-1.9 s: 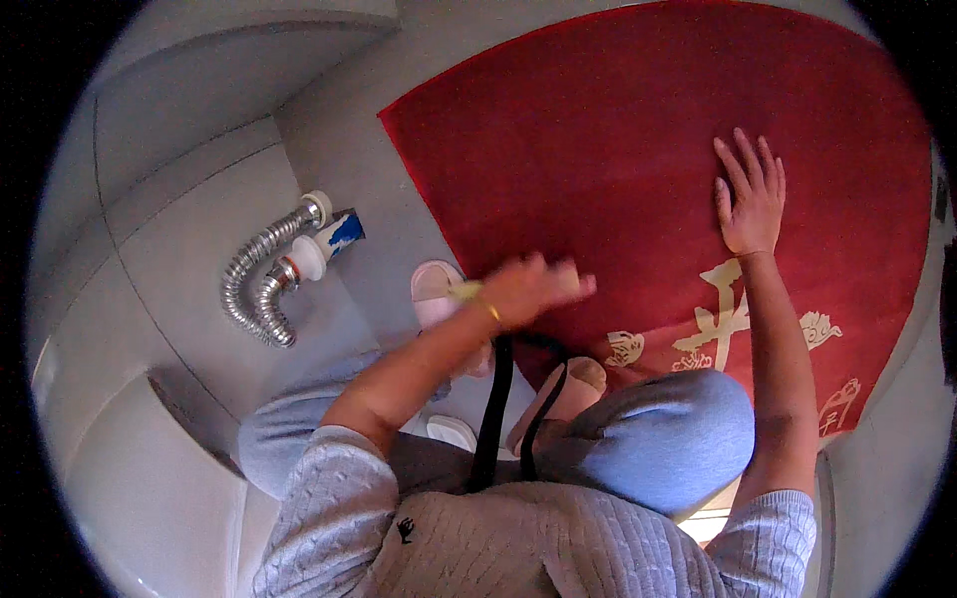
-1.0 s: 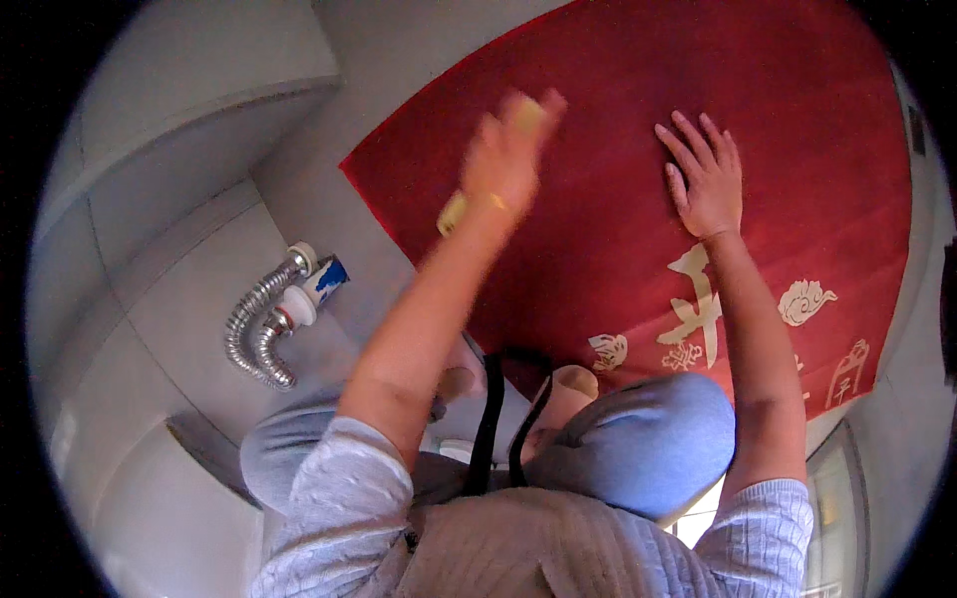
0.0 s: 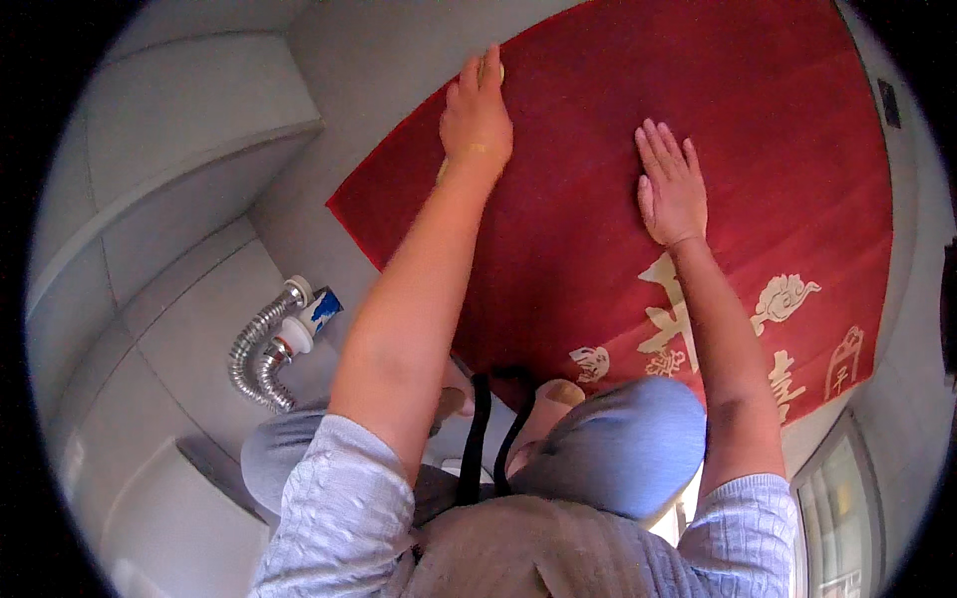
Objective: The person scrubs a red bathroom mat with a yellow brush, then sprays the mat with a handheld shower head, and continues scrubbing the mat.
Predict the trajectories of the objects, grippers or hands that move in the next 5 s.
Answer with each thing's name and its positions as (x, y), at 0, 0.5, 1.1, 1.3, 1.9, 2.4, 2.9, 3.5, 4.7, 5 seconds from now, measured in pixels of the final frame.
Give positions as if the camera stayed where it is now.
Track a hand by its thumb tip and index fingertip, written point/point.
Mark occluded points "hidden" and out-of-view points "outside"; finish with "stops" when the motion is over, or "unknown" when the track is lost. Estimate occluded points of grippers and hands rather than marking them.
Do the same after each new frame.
yellow scrub brush: (473, 123) (536, 182) (539, 183) (485, 181) (493, 334) (558, 199) (722, 247) (705, 294) (707, 279) (642, 297)
left hand: (502, 97)/(498, 51) (475, 233)/(421, 188) (468, 250)/(400, 210) (460, 241)/(403, 207) (443, 232)/(395, 204) (421, 224)/(389, 203) (449, 235)/(390, 204) (570, 283)/(494, 203) unknown
right hand: (645, 176)/(639, 130) (645, 175)/(639, 130) (519, 202)/(549, 139) (498, 202)/(490, 150) (516, 337)/(494, 329) (569, 247)/(577, 240) (691, 263)/(702, 243) (700, 297)/(726, 277) (693, 284)/(728, 263) (632, 318)/(650, 285)

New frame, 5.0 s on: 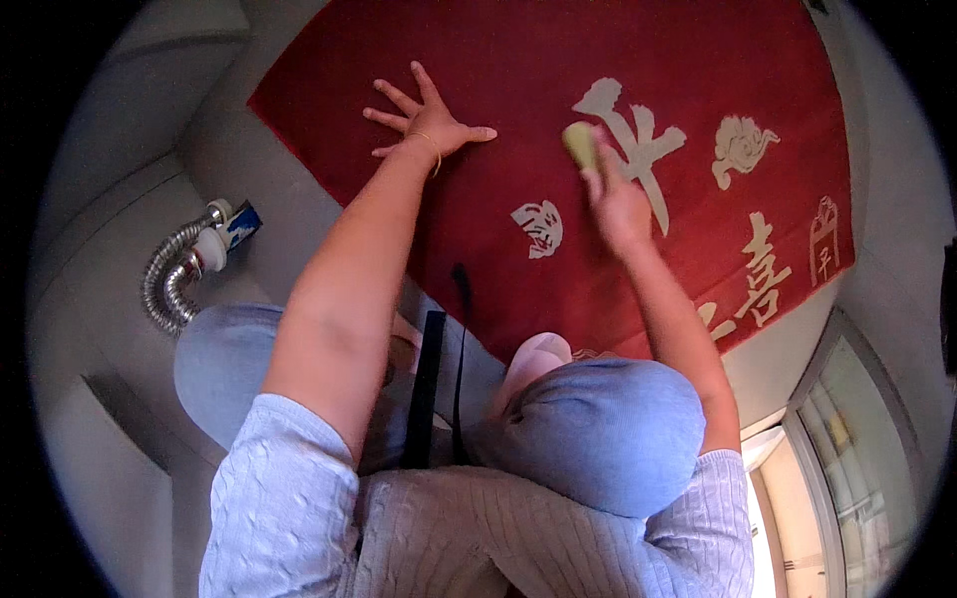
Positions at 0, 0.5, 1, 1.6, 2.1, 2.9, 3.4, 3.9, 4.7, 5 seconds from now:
yellow scrub brush: (589, 160) (553, 221) (517, 288) (530, 302) (556, 282) (769, 225) (764, 152) (737, 278) (685, 298) (684, 291)
left hand: (493, 141)/(418, 68) (486, 195)/(444, 148) (481, 189)/(438, 148) (497, 197)/(427, 141) (514, 301)/(519, 211) (524, 238)/(512, 135) (532, 222)/(511, 114) (519, 215)/(497, 109) (531, 225)/(564, 145) (579, 204)/(602, 154)
right hand: (581, 179)/(593, 138) (580, 235)/(565, 214) (539, 289)/(535, 277) (538, 311)/(543, 301) (562, 300)/(568, 272) (761, 211)/(749, 211) (748, 150)/(735, 159) (720, 274)/(726, 274) (676, 297)/(699, 290) (672, 291)/(696, 283)

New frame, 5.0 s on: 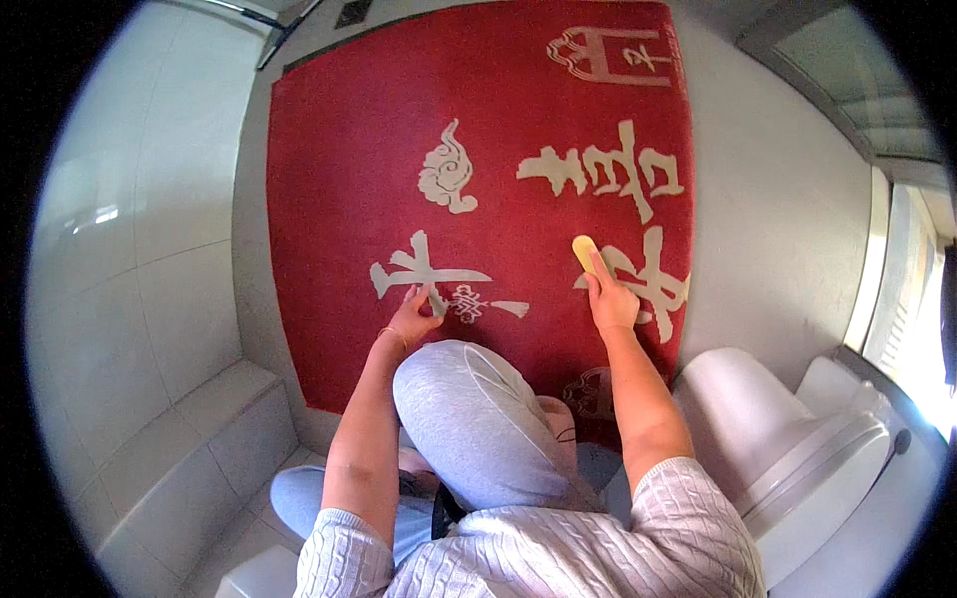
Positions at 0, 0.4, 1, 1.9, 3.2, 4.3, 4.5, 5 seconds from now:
yellow scrub brush: (592, 265) (602, 270) (452, 233) (365, 198) (520, 377) (620, 413) (498, 407) (617, 352)
left hand: (441, 324)/(431, 282) (491, 232)/(480, 188) (410, 268)/(404, 250) (396, 346)/(399, 352) (614, 342)/(639, 400) (639, 411)/(643, 433) (639, 390)/(641, 418) (640, 388)/(637, 417)
right hand: (585, 277)/(591, 248) (596, 275)/(601, 249) (449, 245)/(452, 212) (367, 194)/(358, 195) (509, 366)/(514, 375) (615, 407)/(622, 409) (504, 399)/(498, 385) (596, 340)/(604, 343)

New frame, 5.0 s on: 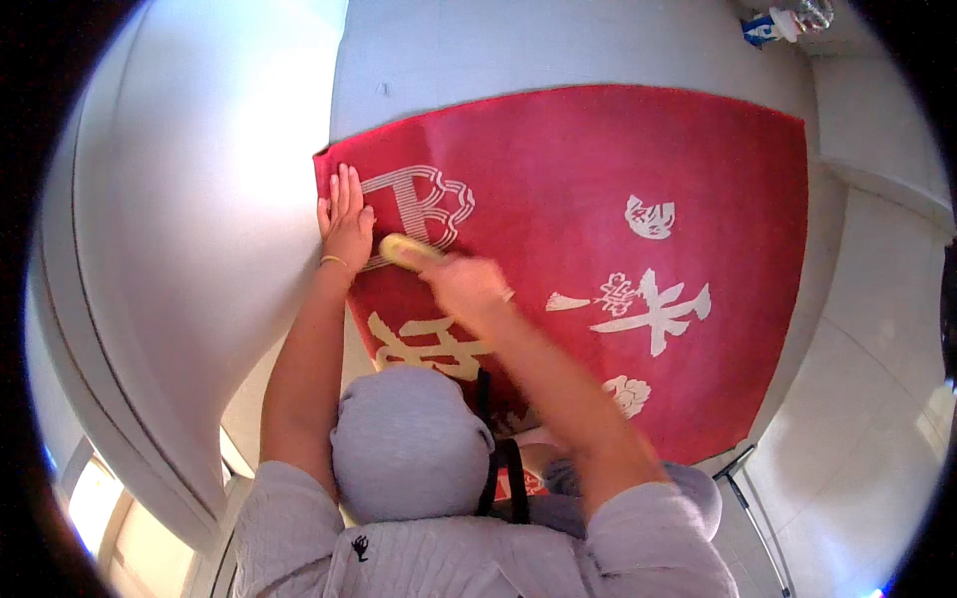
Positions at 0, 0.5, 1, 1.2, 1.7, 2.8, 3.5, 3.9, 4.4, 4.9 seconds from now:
yellow scrub brush: (425, 260) (427, 268) (463, 230) (380, 259) (394, 274) (493, 272) (594, 254) (599, 257) (598, 236) (611, 216)
small clump of lint: (384, 90) (384, 90) (384, 90) (384, 90) (384, 90) hidden (381, 88) (406, 103) hidden hidden
left hand: (369, 208)/(353, 168) (390, 311)/(364, 275) (388, 313)/(356, 281) (381, 321)/(331, 294) (387, 326)/(330, 301) (397, 306)/(373, 242) (394, 97)/(378, 78) (405, 110)/(406, 88) (374, 287)/(393, 265) (388, 357)/(400, 360)
right hand: (459, 274)/(444, 261) (438, 286)/(436, 282) (466, 254)/(472, 253) (396, 260)/(384, 251) (412, 270)/(397, 265) (513, 291)/(502, 278) (585, 268)/(591, 241) (590, 270)/(594, 242) (590, 252)/(596, 222) (599, 232)/(609, 202)

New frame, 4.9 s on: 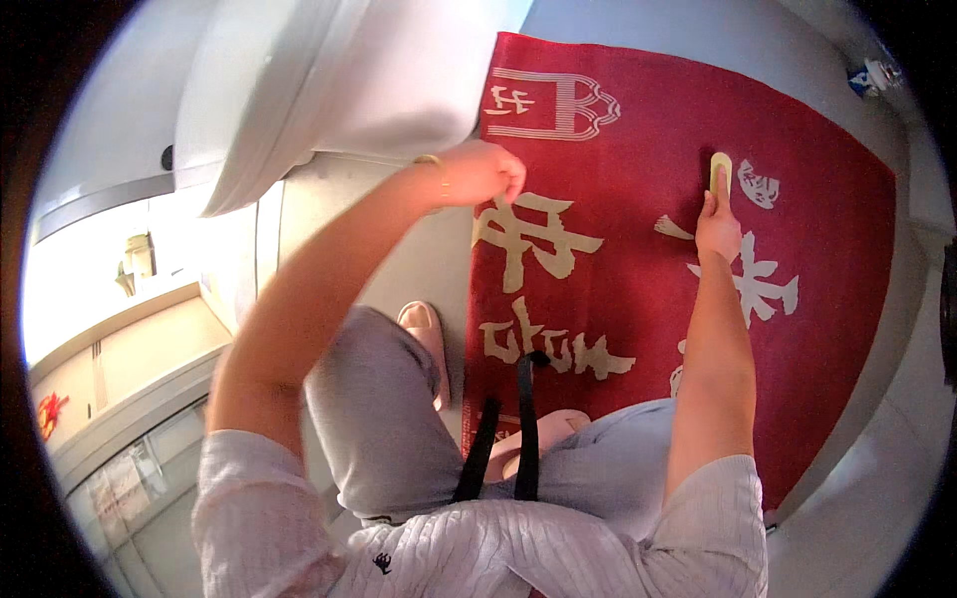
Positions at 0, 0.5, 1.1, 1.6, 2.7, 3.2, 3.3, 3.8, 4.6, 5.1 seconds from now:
yellow scrub brush: (721, 182) (557, 229) (541, 296) (543, 294) (516, 275) (536, 303) (586, 281) (597, 308) (705, 325) (564, 296)
left hand: (507, 184)/(514, 196) (512, 257)/(506, 226) (502, 254)/(499, 225) (483, 242)/(473, 232) (472, 214)/(464, 199) (503, 242)/(494, 199) (506, 246)/(501, 201) (550, 297)/(559, 242) (522, 236)/(530, 207) (486, 252)/(497, 217)
right hand: (709, 194)/(721, 170) (565, 240)/(567, 239) (561, 302)/(573, 302) (567, 306)/(545, 292) (534, 271)/(539, 265) (566, 299)/(580, 299) (605, 301)/(618, 297) (606, 325)/(610, 325) (682, 333)/(690, 322) (561, 313)/(549, 295)

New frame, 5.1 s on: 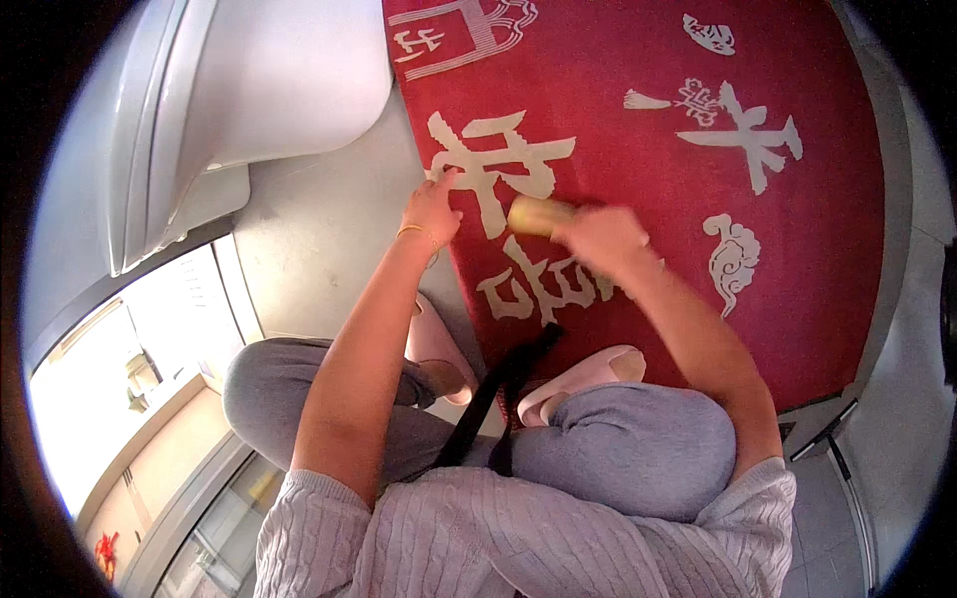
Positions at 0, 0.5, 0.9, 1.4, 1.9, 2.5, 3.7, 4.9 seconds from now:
yellow scrub brush: (550, 221) (587, 182) (566, 75) (509, 333) (307, 590) hidden hidden hidden
left hand: (448, 209)/(444, 168) (462, 189)/(492, 146) (454, 218)/(470, 139) (318, 317)/(326, 300) (88, 291)/(104, 280) unknown
right hand: (555, 241)/(534, 227) (603, 207)/(604, 195) (584, 106)/(549, 59) (503, 389)/(510, 293) outside/(306, 559) unknown

